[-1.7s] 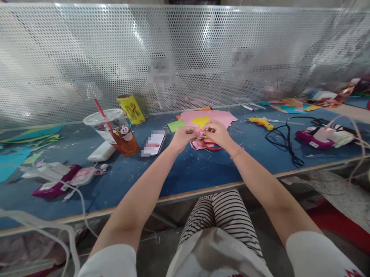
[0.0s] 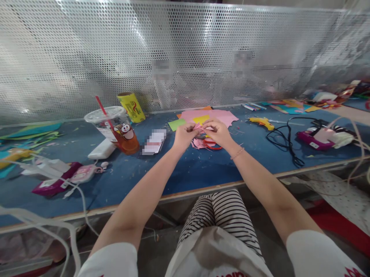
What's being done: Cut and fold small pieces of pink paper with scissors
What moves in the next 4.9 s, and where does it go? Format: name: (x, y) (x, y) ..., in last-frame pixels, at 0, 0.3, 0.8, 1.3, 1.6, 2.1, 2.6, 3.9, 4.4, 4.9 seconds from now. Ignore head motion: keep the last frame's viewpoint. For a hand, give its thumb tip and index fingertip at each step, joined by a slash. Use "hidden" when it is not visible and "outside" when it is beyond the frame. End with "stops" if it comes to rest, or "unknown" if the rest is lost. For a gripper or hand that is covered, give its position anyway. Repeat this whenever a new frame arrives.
right hand: (204, 130)/(202, 129) (202, 130)/(202, 129) (204, 130)/(203, 129) (206, 131)/(204, 130) (206, 130)/(203, 130) (206, 132)/(203, 133) (204, 133)/(203, 134) (204, 135)/(199, 134) (205, 131)/(205, 131) (200, 132)/(206, 136)

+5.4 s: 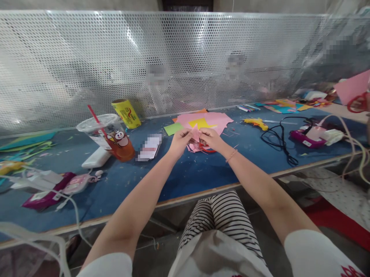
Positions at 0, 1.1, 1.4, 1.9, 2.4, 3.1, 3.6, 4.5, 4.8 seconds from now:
left hand: (197, 133)/(197, 135) (195, 132)/(194, 133) (197, 134)/(194, 135) (198, 134)/(197, 134) (198, 135)/(198, 134) (198, 136)/(197, 136) (200, 141)/(200, 138) (196, 134)/(196, 131) (195, 134)/(194, 131)
right hand: (197, 135)/(202, 140) (200, 131)/(200, 130) (200, 131)/(200, 130) (200, 132)/(199, 130) (200, 132)/(200, 131) (198, 138)/(197, 134) (203, 140)/(201, 134) (199, 133)/(200, 132) (199, 132)/(199, 131)

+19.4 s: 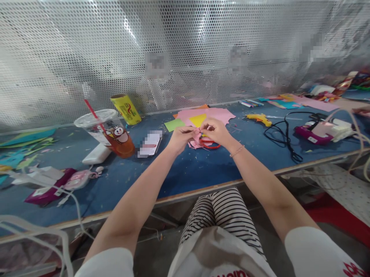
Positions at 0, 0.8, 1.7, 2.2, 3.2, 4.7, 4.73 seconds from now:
left hand: (199, 133)/(199, 129) (199, 134)/(199, 133) (198, 132)/(197, 131) (198, 133)/(196, 133) (199, 135)/(197, 135) (198, 137)/(199, 137) (199, 137)/(199, 137)

